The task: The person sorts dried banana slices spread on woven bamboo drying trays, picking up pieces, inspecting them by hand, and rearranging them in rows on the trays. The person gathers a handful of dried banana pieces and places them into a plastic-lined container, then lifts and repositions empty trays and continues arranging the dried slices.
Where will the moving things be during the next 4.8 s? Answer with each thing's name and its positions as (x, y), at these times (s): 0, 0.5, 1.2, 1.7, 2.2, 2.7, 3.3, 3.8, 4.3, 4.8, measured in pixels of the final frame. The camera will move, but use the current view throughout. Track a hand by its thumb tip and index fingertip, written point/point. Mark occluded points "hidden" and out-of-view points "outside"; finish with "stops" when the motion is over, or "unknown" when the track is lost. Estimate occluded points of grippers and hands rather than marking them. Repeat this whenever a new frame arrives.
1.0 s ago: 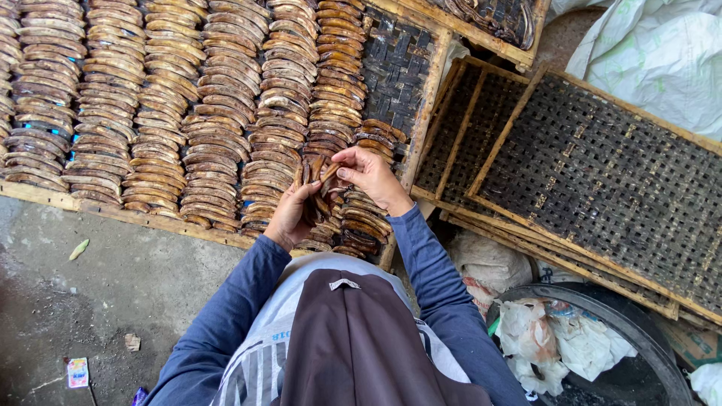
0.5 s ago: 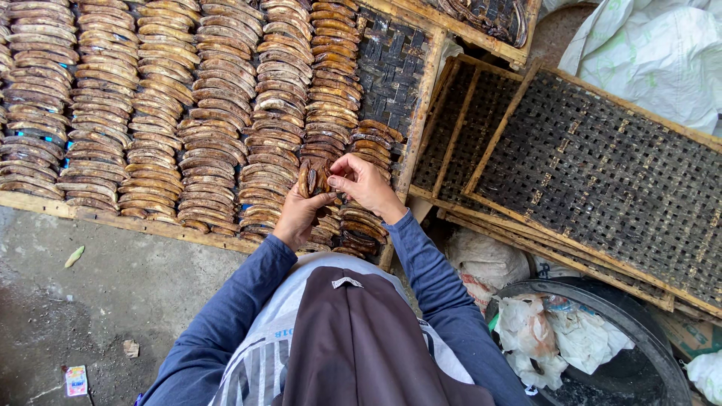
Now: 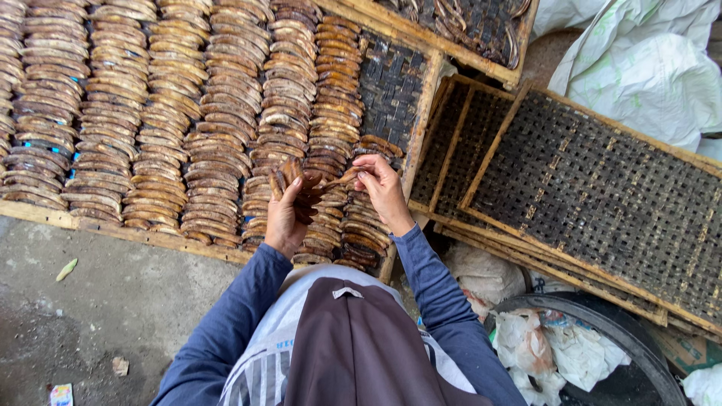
handful of dried banana slices: (297, 189) (276, 195) (272, 204) (288, 200) (305, 198) (268, 207) (274, 212) (283, 208) (303, 198) (294, 201)
dried banana slice: (347, 176) (370, 141) (377, 136) (381, 136) (381, 136) hidden hidden hidden hidden hidden
dried banana slice: hidden hidden hidden hidden (325, 205) (365, 125) (377, 127) (371, 125) (383, 130) (383, 130)
left hand: (298, 181)/(306, 176) (272, 188)/(278, 183) (273, 196)/(278, 191) (288, 192)/(293, 184) (310, 191)/(311, 187) (273, 201)/(279, 202) (277, 204)/(280, 203) (280, 197)/(289, 193) (298, 189)/(315, 184) (302, 193)/(311, 195)
right hand: (360, 173)/(356, 164) (374, 137)/(377, 133) (395, 133)/(400, 129) (406, 143)/(403, 139) (323, 183)/(324, 178) (374, 119)/(374, 112) (396, 128)/(392, 126) (377, 116)/(367, 109) (342, 147)/(339, 137) (330, 188)/(330, 183)

